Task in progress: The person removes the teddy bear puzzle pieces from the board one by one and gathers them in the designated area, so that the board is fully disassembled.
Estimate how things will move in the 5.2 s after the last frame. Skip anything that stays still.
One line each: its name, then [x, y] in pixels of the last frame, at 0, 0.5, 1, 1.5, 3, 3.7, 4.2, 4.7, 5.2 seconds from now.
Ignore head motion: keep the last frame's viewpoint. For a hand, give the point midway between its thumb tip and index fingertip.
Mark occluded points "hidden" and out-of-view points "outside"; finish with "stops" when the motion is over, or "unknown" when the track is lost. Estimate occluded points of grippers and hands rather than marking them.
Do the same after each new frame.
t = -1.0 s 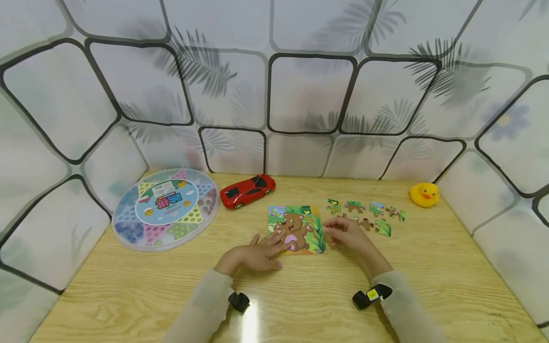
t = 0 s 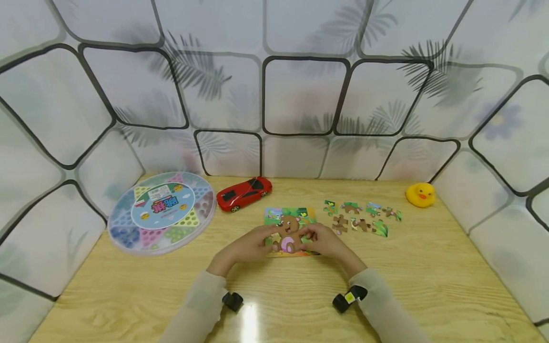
puzzle piece with pink belly and brown foot: [293, 245] [293, 245] [293, 244] [293, 242] [310, 240] [373, 231] [396, 230] [402, 232] [402, 234]
left hand: [281, 238] [271, 233] unknown
right hand: [298, 241] [298, 243] [298, 243] [300, 239] [319, 232] [380, 225] [404, 224] [411, 227] [411, 227]

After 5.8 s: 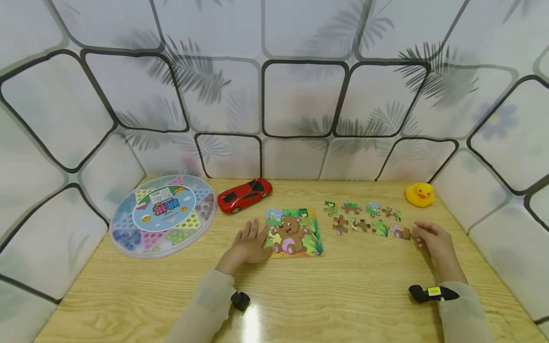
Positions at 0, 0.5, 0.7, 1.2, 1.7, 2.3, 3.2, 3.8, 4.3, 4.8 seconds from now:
corner puzzle piece with yellow patch and paw: [275, 246] [275, 246] [275, 246] [275, 246] [275, 246] [276, 245] [277, 243] [280, 240] [301, 238] [341, 238]
right hand: [413, 224] [396, 218] [380, 218] [336, 223] [296, 234] [284, 241] [284, 240] [285, 238] [307, 234] [345, 234]

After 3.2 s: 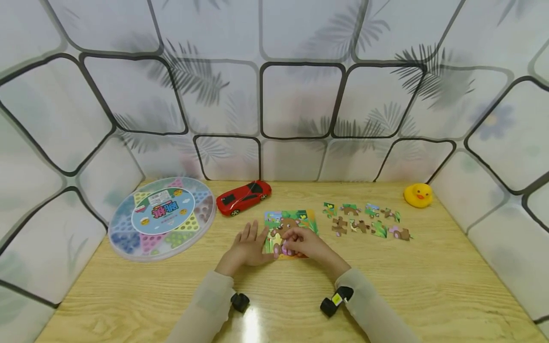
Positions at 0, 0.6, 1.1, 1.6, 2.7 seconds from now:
corner puzzle piece with yellow patch and paw: [276, 245] [279, 242] [300, 239] [340, 239] [355, 241]
right hand: [283, 241] [284, 239] [306, 235] [345, 235] [361, 238]

